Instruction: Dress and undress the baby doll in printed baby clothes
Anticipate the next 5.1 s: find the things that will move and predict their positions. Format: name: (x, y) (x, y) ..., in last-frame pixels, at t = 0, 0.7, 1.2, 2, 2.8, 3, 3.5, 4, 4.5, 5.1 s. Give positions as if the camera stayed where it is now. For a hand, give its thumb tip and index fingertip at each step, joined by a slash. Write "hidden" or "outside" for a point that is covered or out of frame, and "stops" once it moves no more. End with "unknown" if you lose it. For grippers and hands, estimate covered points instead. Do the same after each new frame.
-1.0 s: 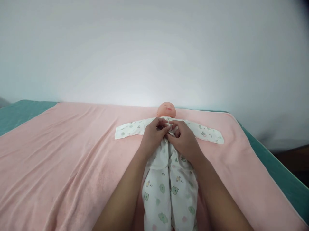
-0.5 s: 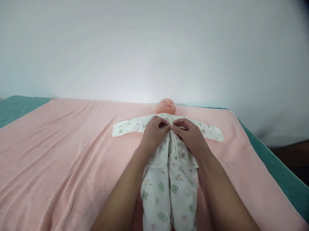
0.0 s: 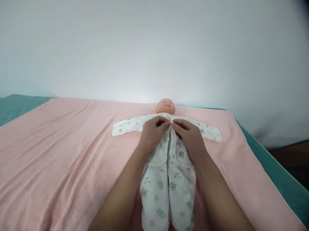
left hand: (169, 123)/(170, 125) (165, 129)/(166, 125) (169, 146)/(169, 147) (171, 146)/(167, 145) (170, 147)/(165, 140) (168, 148)/(167, 142) (169, 143)/(169, 144) (166, 139)/(165, 143) (168, 147)/(171, 146) (163, 132)/(169, 125)
right hand: (172, 124)/(171, 122) (171, 139)/(172, 136) (176, 145)/(179, 149) (167, 149)/(170, 145) (167, 152)/(167, 143) (168, 151)/(170, 141) (181, 135)/(182, 134) (177, 137)/(175, 133) (175, 136)/(172, 135) (163, 118)/(167, 120)

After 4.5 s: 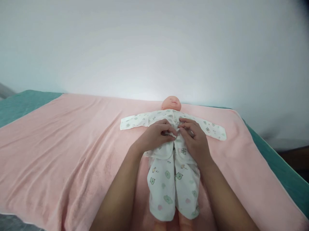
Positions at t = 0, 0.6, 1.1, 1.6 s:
left hand: (175, 138)/(178, 138) (171, 125)/(176, 119) (167, 123)/(174, 119) (148, 159)/(150, 148)
right hand: (182, 130)/(179, 129) (170, 113)/(173, 115) (173, 112)/(175, 114) (200, 173)/(196, 159)

